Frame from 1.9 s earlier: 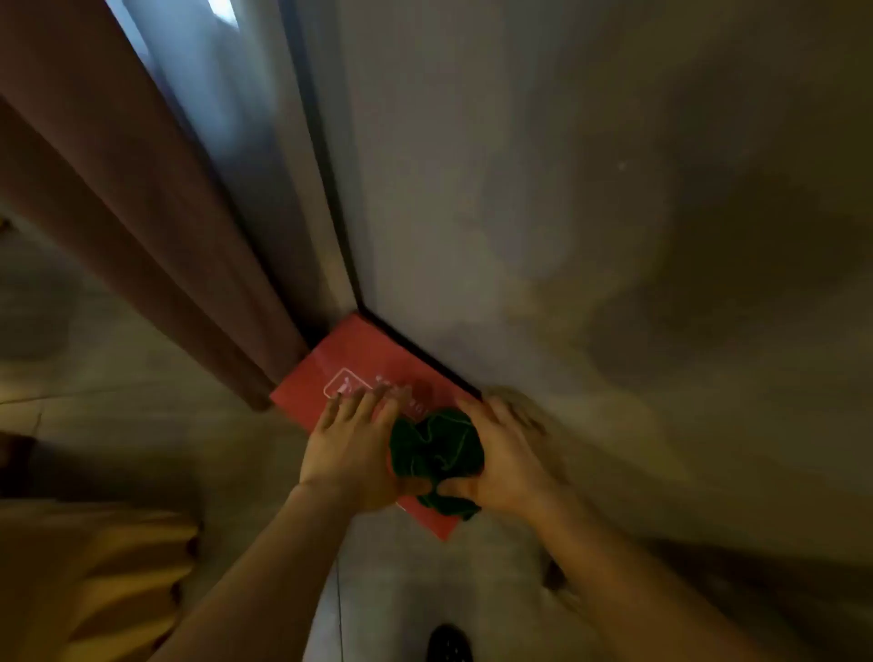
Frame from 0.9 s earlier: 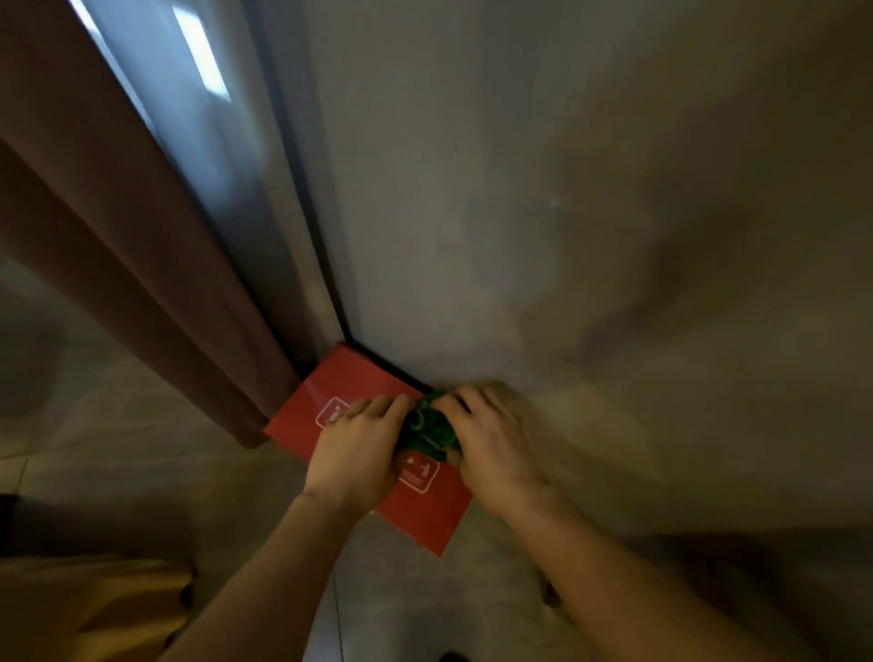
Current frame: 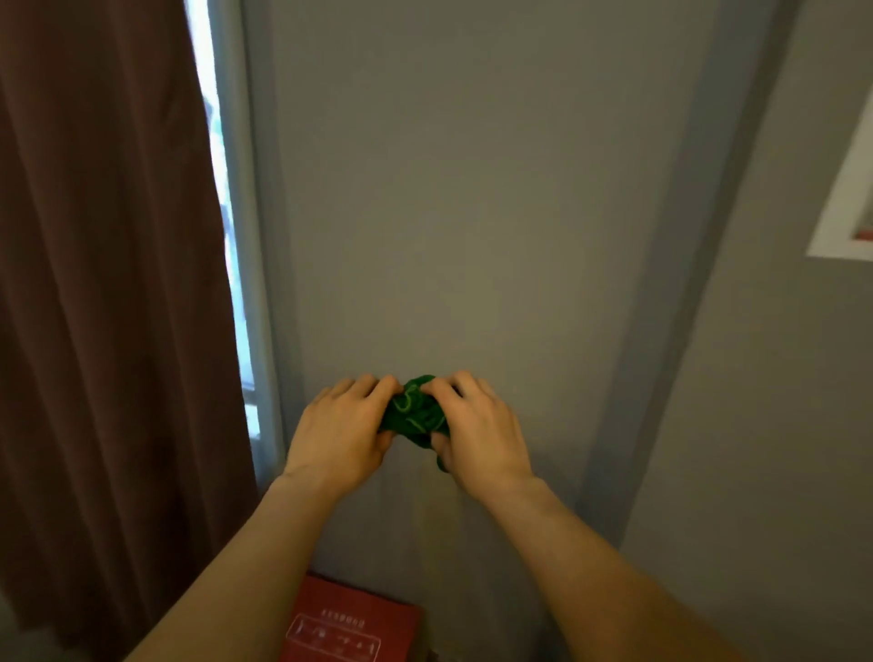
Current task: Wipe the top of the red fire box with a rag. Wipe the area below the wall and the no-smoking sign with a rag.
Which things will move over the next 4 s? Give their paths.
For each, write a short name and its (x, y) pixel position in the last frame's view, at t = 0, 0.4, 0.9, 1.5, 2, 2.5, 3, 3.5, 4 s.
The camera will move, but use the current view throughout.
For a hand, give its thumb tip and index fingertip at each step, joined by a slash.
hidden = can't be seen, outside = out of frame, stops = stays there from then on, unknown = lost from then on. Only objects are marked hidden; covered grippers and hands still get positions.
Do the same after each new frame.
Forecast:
green rag: (415, 412) (721, 402) outside outside outside outside outside outside outside
left hand: (396, 429)/(397, 397) (679, 424)/(696, 377) outside outside outside outside outside outside outside
right hand: (437, 436)/(427, 391) (754, 439)/(746, 368) outside outside outside outside outside outside outside

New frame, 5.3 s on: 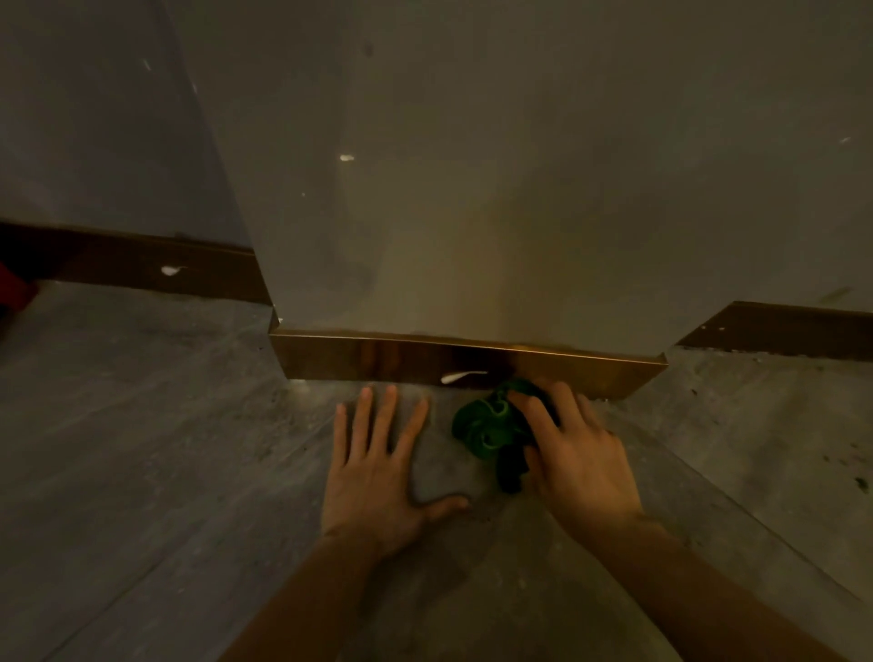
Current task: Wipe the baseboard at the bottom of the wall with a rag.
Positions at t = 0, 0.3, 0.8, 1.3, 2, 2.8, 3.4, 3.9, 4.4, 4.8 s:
green rag: (496, 430) (487, 426) (431, 393) (439, 395) (503, 394) (553, 409) (523, 422) (522, 418) (721, 294) (837, 332)
left hand: (469, 498)/(424, 398) (465, 497)/(425, 403) (466, 496)/(416, 410) (465, 500)/(419, 414) (465, 493)/(424, 405) (465, 495)/(426, 403) (534, 507)/(502, 347) (492, 436)/(509, 360) (669, 330)/(695, 230) (784, 345)/(810, 260)
right hand: (525, 456)/(516, 399) (512, 457)/(491, 392) (443, 425)/(417, 384) (454, 409)/(431, 374) (531, 418)/(508, 385) (574, 457)/(553, 396) (532, 421)/(536, 373) (495, 485)/(518, 380) (708, 353)/(740, 243) (838, 382)/(861, 278)

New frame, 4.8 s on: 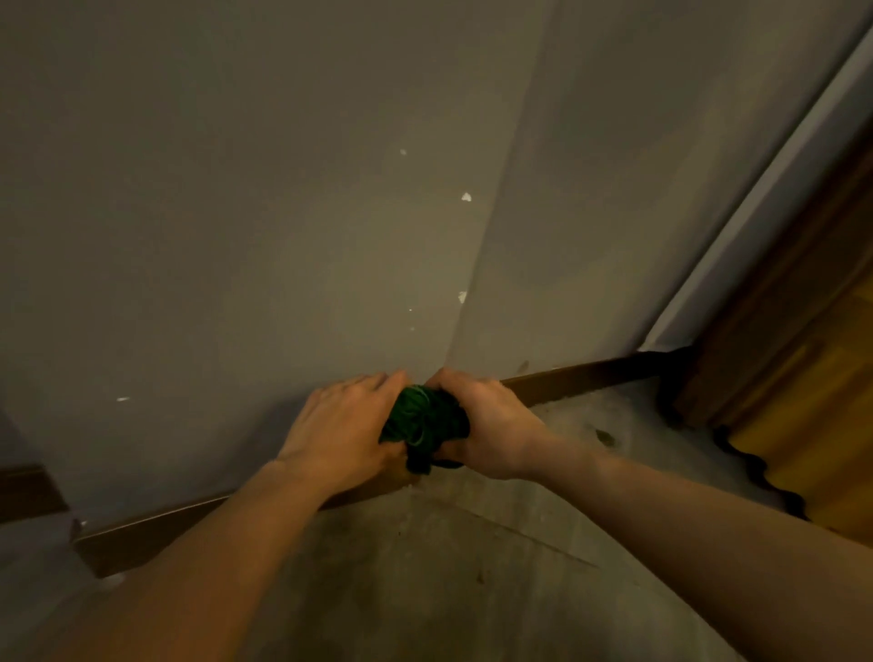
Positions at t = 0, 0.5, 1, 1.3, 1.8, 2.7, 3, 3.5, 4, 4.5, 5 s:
green rag: (424, 424) (506, 432) (491, 443) (492, 440) (497, 423) (488, 416) (522, 409) (544, 406) (526, 419) (527, 428) (510, 414)
left hand: (410, 437)/(404, 392) (500, 446)/(495, 410) (490, 452)/(479, 419) (493, 447)/(483, 420) (509, 462)/(451, 420) (501, 468)/(443, 434) (503, 468)/(445, 430) (504, 460)/(446, 424) (539, 449)/(507, 385) (518, 430)/(521, 410) (499, 421)/(501, 394)
right hand: (429, 450)/(423, 397) (514, 447)/(502, 415) (501, 449)/(482, 420) (503, 452)/(486, 418) (514, 442)/(498, 411) (503, 417)/(486, 405) (547, 423)/(526, 400) (559, 420)/(540, 392) (535, 430)/(536, 397) (539, 434)/(525, 406) (526, 418)/(511, 387)

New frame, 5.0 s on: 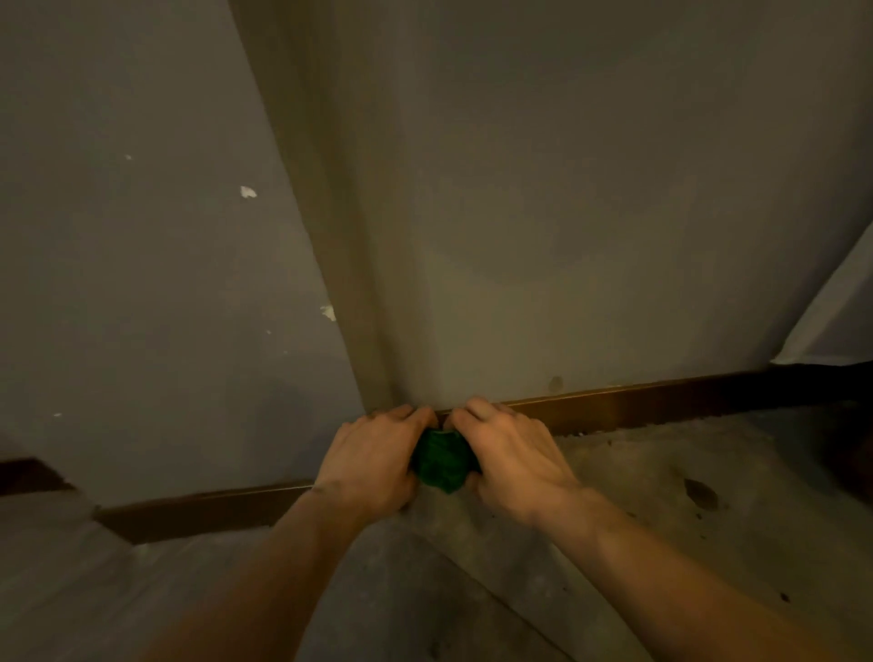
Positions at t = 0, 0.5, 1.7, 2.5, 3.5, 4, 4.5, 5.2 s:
green rag: (442, 459) (170, 402) outside (32, 520) (23, 508) (73, 490) (92, 494) outside
left hand: (426, 466)/(434, 430) (150, 417)/(158, 377) outside (20, 580)/outside (24, 582)/(0, 544) (25, 582)/(3, 542) (25, 585)/(4, 543) outside
right hand: (466, 465)/(447, 423) (197, 411)/(169, 364) outside (57, 527)/(29, 508) (22, 508)/(48, 502) (98, 498)/(101, 488) (105, 499)/(111, 487) (10, 548)/(1, 523)

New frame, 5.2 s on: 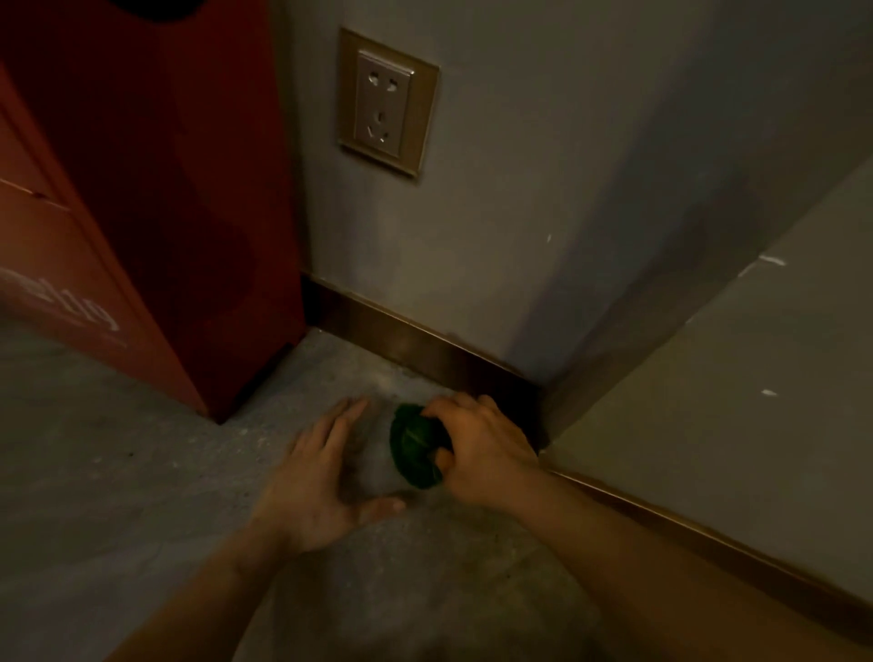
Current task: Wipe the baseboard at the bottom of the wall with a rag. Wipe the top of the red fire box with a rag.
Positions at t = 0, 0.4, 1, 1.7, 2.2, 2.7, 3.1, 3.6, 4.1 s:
green rag: (419, 444) (420, 499) (430, 548) hidden hidden hidden hidden hidden hidden
left hand: (403, 503)/(363, 391) (439, 546)/(437, 441) (393, 560)/(412, 525) unknown
right hand: (434, 450)/(419, 409) (423, 495)/(425, 437) (479, 577)/(458, 516) unknown

